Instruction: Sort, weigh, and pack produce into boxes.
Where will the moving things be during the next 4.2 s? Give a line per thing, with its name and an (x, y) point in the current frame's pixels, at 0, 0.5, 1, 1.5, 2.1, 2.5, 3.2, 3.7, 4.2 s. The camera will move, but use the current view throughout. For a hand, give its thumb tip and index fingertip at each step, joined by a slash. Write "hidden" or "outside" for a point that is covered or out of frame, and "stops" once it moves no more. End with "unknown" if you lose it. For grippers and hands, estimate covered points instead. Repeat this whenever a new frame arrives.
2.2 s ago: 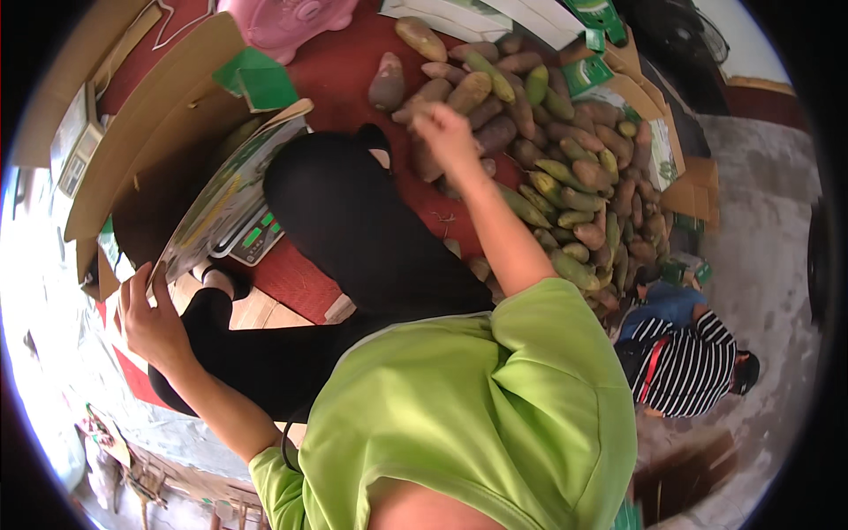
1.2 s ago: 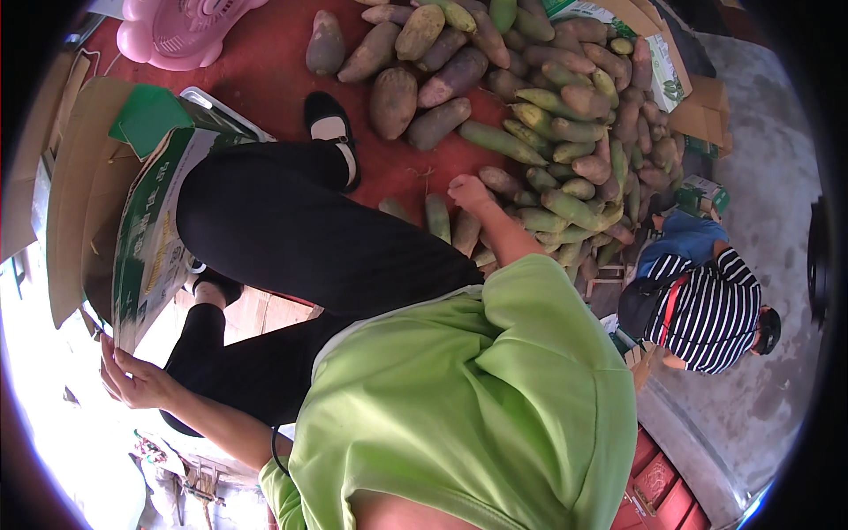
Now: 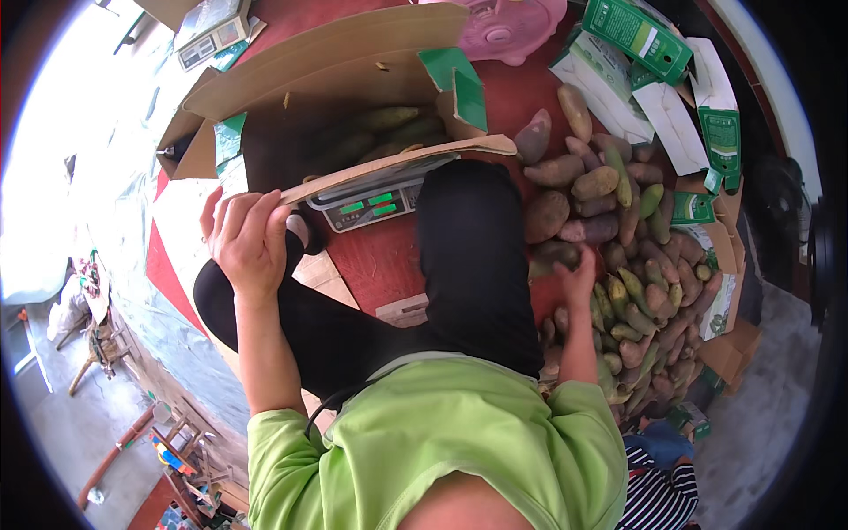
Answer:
green and white cardboard produce box: (351, 119) (340, 129) (346, 129) (371, 108) (360, 117) (356, 133) (369, 119) (375, 114) (377, 109)
long green radish: (554, 261) (599, 65) (340, 124) stops
left hand: (286, 199)/(276, 196) (293, 196)/(281, 193) (272, 190)/(275, 180) (251, 181)/(254, 166) (243, 178)/(243, 160) (251, 181)/(247, 163) (241, 180)/(241, 162) (240, 173)/(241, 156) (246, 178)/(243, 159)
right hand: (558, 265)/(577, 244) (654, 119)/(707, 100) (541, 119)/(550, 100) (501, 271)/(503, 265) (511, 299)/(513, 295) (512, 291)/(513, 286) (515, 284)/(517, 279) (506, 301)/(508, 296) (533, 290)/(538, 280)

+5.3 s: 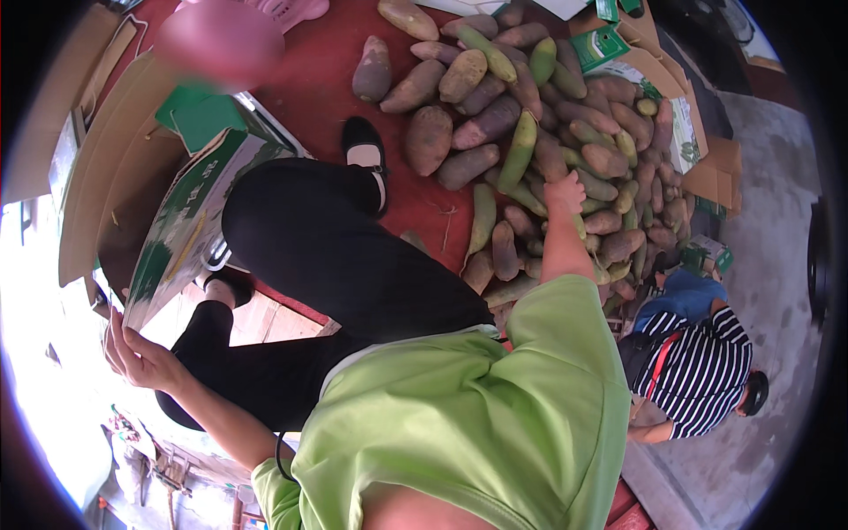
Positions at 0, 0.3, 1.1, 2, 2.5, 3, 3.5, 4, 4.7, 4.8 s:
green and white cardboard produce box: (159, 192) (151, 212) (153, 202) (158, 216) stops
thick reddish-brown radish: (550, 156) (540, 153) (379, 28) (198, 154) stops
left hand: (120, 327)/(113, 311) (121, 331)/(114, 316) (139, 318)/(132, 313) (132, 318)/(122, 310) (124, 316)/(116, 309) (121, 326)/(114, 314) (117, 331)/(112, 316) (112, 326)/(111, 315) (101, 336)/(104, 314) (101, 338)/(104, 315)
right hand: (548, 182)/(572, 175) (537, 179)/(563, 178) (398, 67)/(388, 38) (141, 129)/(134, 101) (321, 64)/(319, 51) (321, 100)/(320, 87) (380, 169)/(381, 160) (368, 123)/(366, 114) (404, 187)/(404, 180) (421, 213)/(421, 208)

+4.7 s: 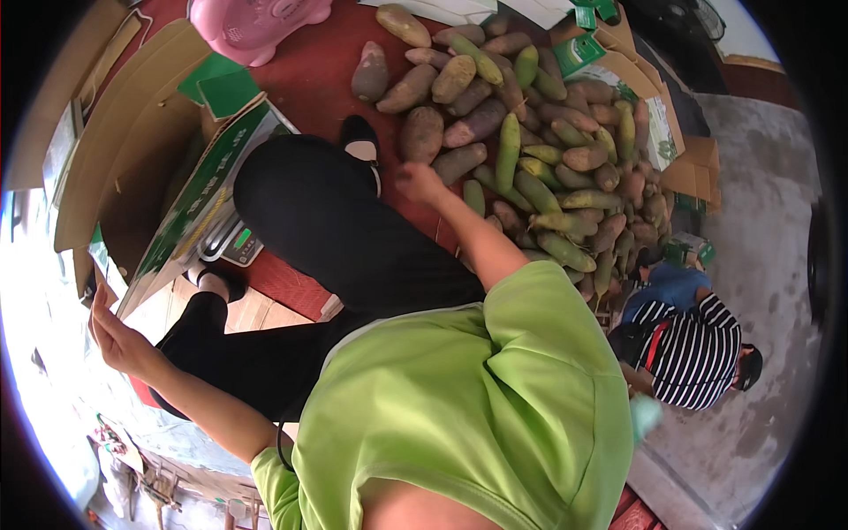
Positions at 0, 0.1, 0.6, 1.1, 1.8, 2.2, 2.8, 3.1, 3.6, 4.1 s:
long pale green radish: (538, 193) (538, 193) (539, 202) (537, 193) (175, 41) (156, 198) stops
curved green radish: (473, 200) (473, 200) (473, 200) (473, 200) (473, 200) (473, 200) (473, 196) (476, 195) (471, 198) (462, 213)
left hand: (94, 304)/(98, 283) (93, 305)/(98, 284) (89, 313)/(97, 291) (100, 307)/(108, 288) (107, 298)/(116, 288) (95, 309)/(103, 294) (89, 316)/(96, 294) (86, 317)/(94, 292) (84, 327)/(94, 297) (84, 330)/(93, 300)
right hand: (402, 181)/(402, 176) (417, 209)/(417, 204) (524, 198)/(525, 174) (541, 196)/(545, 181) outside (375, 80)/(371, 68) (445, 204)/(446, 200) (436, 202)/(435, 198) (435, 206)/(434, 201) (369, 109)/(370, 103)

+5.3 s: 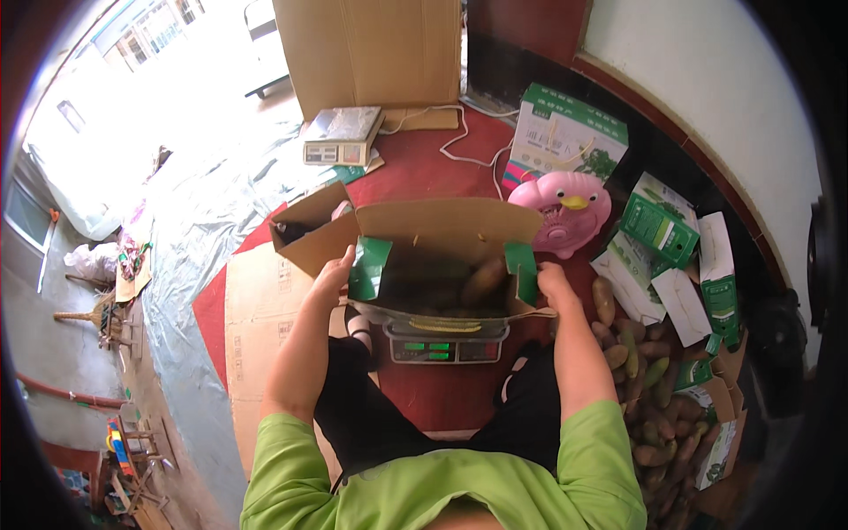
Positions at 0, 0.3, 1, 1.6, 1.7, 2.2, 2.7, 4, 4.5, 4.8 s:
green and white cardboard produce box: (444, 272) (427, 255) (263, 311) (284, 480) (285, 476) (280, 465) (291, 452) hidden hidden hidden
left hand: (349, 246)/(358, 268) (325, 242)/(339, 259) (182, 345)/(204, 343) (228, 474)/(247, 482) (229, 477)/(247, 482) (226, 450)/(232, 456) (230, 384)/(227, 381) (446, 337)/(447, 324) (424, 341)/(422, 333) (411, 335)/(410, 331)
right hand: (529, 268)/(522, 268) (522, 254)/(515, 248) (335, 267)/(333, 254) (326, 433)/(330, 435) (322, 419)/(320, 420) (296, 341)/(285, 329) (515, 263)/(511, 251) (675, 281)/(680, 278) (713, 329)/(720, 330) (715, 324)/(724, 327)

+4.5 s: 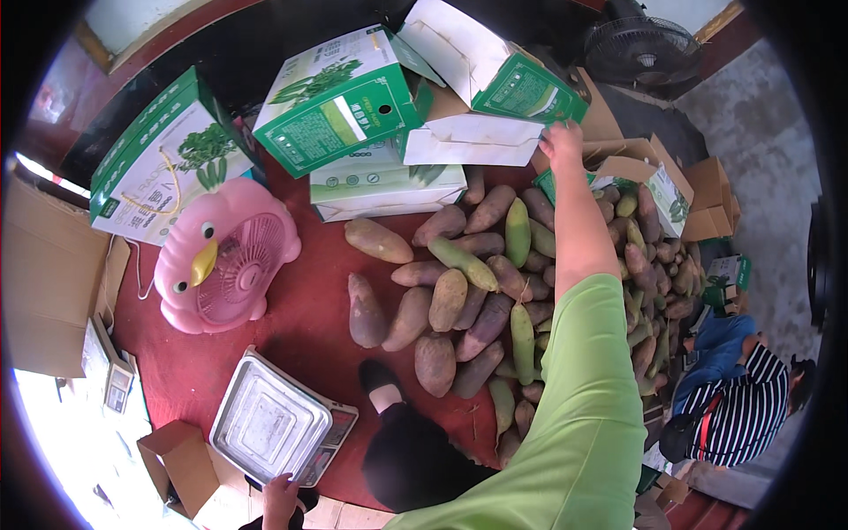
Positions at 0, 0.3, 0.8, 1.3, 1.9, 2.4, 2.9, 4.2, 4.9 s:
green and white cardboard produce box: (493, 66) (492, 67) (499, 69) (537, 18) (461, 291) hidden outside outside (232, 514)
curved green radish: (502, 405) (502, 405) (502, 405) (502, 405) (502, 405) (502, 405) hidden hidden (464, 420)
left hand: (297, 485)/(290, 476) (288, 487)/(285, 479) (294, 485)/(289, 477) (296, 490)/(290, 479) (276, 505)/(266, 494) outside outside outside outside
right hand: (550, 126)/(559, 116) (547, 118)/(562, 106) (551, 87)/(578, 87) outside unknown

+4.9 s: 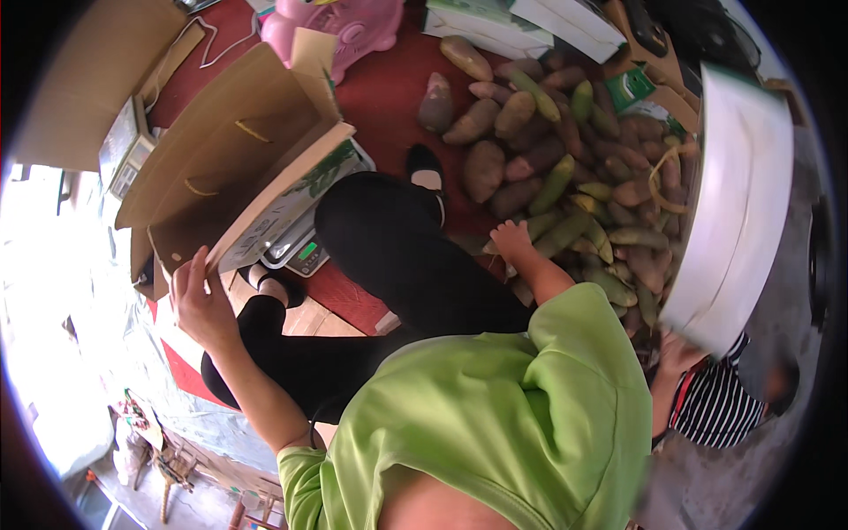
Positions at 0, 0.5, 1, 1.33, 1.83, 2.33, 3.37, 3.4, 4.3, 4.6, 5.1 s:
green and white cardboard produce box: (245, 166) (235, 176) (224, 190) (217, 192) (228, 187) (255, 167) (233, 181) (232, 181) (222, 179) (228, 186) (243, 176)
curved green radish: (488, 245) (499, 183) (222, 74) (237, 174) hidden hidden hidden hidden hidden hidden hidden
green radish with thin root tail: hidden hidden hidden hidden hidden (458, 248) (480, 204) (481, 195) (232, 191) (274, 176) hidden
left hand: (210, 268)/(202, 247) (222, 269)/(223, 249) (224, 268)/(225, 250) (224, 269)/(226, 251) (219, 270)/(218, 252) (214, 275)/(216, 249) (228, 275)/(226, 255) (229, 274)/(227, 254) (228, 274)/(228, 256) (230, 274)/(229, 253) (218, 276)/(219, 248)
right hand: (498, 249)/(493, 235) (492, 184)/(495, 155) (259, 85)/(240, 25) (263, 177)/(239, 149) (266, 97)/(254, 76) (467, 248)/(463, 223) (490, 224)/(488, 203) (498, 213)/(495, 190) (268, 196)/(246, 169) (279, 154)/(267, 146) (458, 138)/(449, 126)

